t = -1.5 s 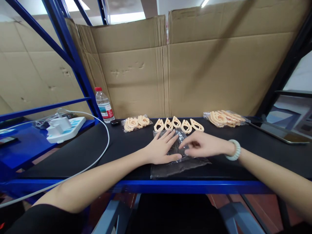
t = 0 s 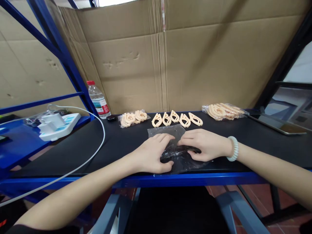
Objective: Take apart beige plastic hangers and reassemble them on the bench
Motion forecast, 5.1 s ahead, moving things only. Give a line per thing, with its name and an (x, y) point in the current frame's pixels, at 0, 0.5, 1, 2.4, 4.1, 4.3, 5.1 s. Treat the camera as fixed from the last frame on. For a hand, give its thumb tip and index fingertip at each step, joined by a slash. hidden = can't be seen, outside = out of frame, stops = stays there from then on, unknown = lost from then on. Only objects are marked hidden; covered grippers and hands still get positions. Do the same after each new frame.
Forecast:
clear plastic bag: (175, 150) (175, 144) (176, 142) (179, 140) (181, 142) (181, 143) (177, 144)
beige folding plastic hanger: (195, 119) (195, 119) (196, 118) (217, 137) (237, 151) (211, 168) (185, 140)
left hand: (172, 162)/(176, 139) (167, 146)/(171, 149) (157, 147)/(171, 138) (166, 152)/(175, 146) (167, 154)/(176, 147) (171, 158)/(181, 149) (175, 167)/(181, 148)
right hand: (189, 151)/(179, 147) (187, 136)/(188, 141) (193, 121)/(192, 122) (234, 143)/(222, 133) (282, 196)/(268, 176) (253, 227)/(235, 203) (199, 155)/(193, 153)

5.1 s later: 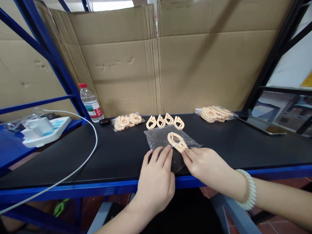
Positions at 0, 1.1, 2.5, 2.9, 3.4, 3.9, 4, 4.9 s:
beige folding plastic hanger: (178, 143) (173, 135) stops
beige folding plastic hanger: (179, 123) (179, 123) (194, 136) (200, 151) (210, 159) (185, 167) (175, 163) (155, 139)
left hand: (169, 170)/(175, 152) (167, 172)/(174, 149) (163, 170)/(173, 151) (159, 170)/(171, 151) (159, 170)/(171, 150) (160, 171)/(171, 148) (160, 172)/(170, 147) (160, 175)/(174, 149)
right hand: (192, 157)/(186, 156) (182, 151)/(175, 151) (211, 154)/(198, 143) (226, 182)/(212, 162) (251, 193)/(232, 178) (220, 205)/(201, 188) (206, 191)/(185, 177) (161, 166)/(153, 157)

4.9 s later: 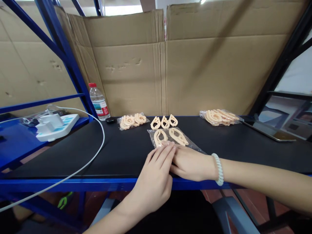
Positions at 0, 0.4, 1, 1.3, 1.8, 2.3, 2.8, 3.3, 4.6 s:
clear plastic bag: (173, 144) (173, 145) (177, 152) stops
beige folding plastic hanger: (173, 121) (173, 121) (173, 121) (172, 121) (183, 125) (190, 129) (191, 129) (195, 131) (221, 157)
left hand: (164, 174)/(179, 150) (163, 175)/(179, 150) (159, 176)/(181, 152) (155, 170)/(176, 153) (165, 171)/(178, 161) unknown

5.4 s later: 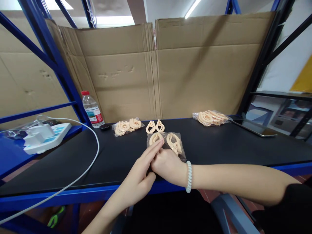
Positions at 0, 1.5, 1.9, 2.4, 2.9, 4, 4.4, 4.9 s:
beige folding plastic hanger: (160, 126) (166, 127) (186, 130) (185, 130) (187, 130) (191, 142) (197, 151) (202, 159)
left hand: (151, 173)/(166, 144) (153, 159)/(161, 143) (155, 159)/(162, 144) (155, 160)/(161, 144) (155, 159)/(161, 144) (156, 159)/(162, 143) (156, 157)/(162, 144) (161, 164)/(166, 160)
right hand: (154, 159)/(153, 158) (170, 125)/(167, 125) (192, 129)/(188, 127) (192, 129)/(187, 129) (195, 130)/(189, 129) (208, 156)/(196, 149) (218, 175)/(204, 158) (239, 187)/(222, 173)

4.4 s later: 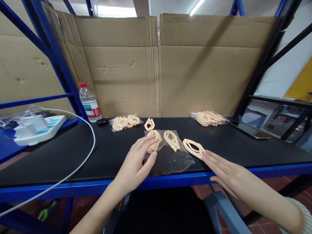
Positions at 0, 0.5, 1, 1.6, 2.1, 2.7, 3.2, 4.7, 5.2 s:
clear plastic bag: (168, 152) (168, 152) (167, 150) (163, 149) (161, 147) (162, 148) (167, 148) stops
beige folding plastic hanger: (195, 149) (199, 157) (182, 173) (168, 136) (165, 135) (166, 135) (170, 136) (173, 136) (174, 136)
left hand: (155, 153)/(161, 141) (159, 161)/(164, 156) (153, 157)/(168, 149) (149, 158)/(166, 143) (150, 163)/(167, 146) (151, 164)/(167, 148) (151, 165)/(169, 150) (153, 162)/(170, 150) (150, 161)/(168, 149)
right hand: (214, 173)/(201, 157) (234, 185)/(219, 171) (218, 217)/(205, 198) (174, 149)/(169, 143) (173, 143)/(173, 145) (178, 142)/(171, 135) (186, 144)/(178, 137) (181, 151)/(176, 150) (188, 150)/(186, 152)

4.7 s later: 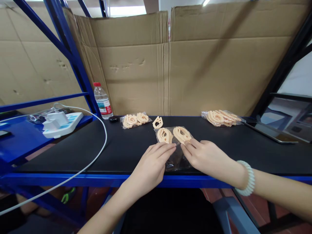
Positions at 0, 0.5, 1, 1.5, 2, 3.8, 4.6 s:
beige folding plastic hanger: (157, 122) (157, 122) (157, 123) (172, 122) (195, 130) (192, 160) (172, 132)
left hand: (162, 160)/(179, 149) (159, 159)/(177, 148) (162, 157)/(177, 152) (163, 158)/(176, 152) (164, 158)/(175, 152) (165, 158)/(177, 142) (162, 160)/(178, 143)
right hand: (191, 151)/(185, 149) (198, 150)/(196, 152) (166, 120)/(157, 117) (178, 123)/(176, 121) (204, 135)/(202, 135) (228, 203)/(215, 186) (180, 142)/(179, 144)

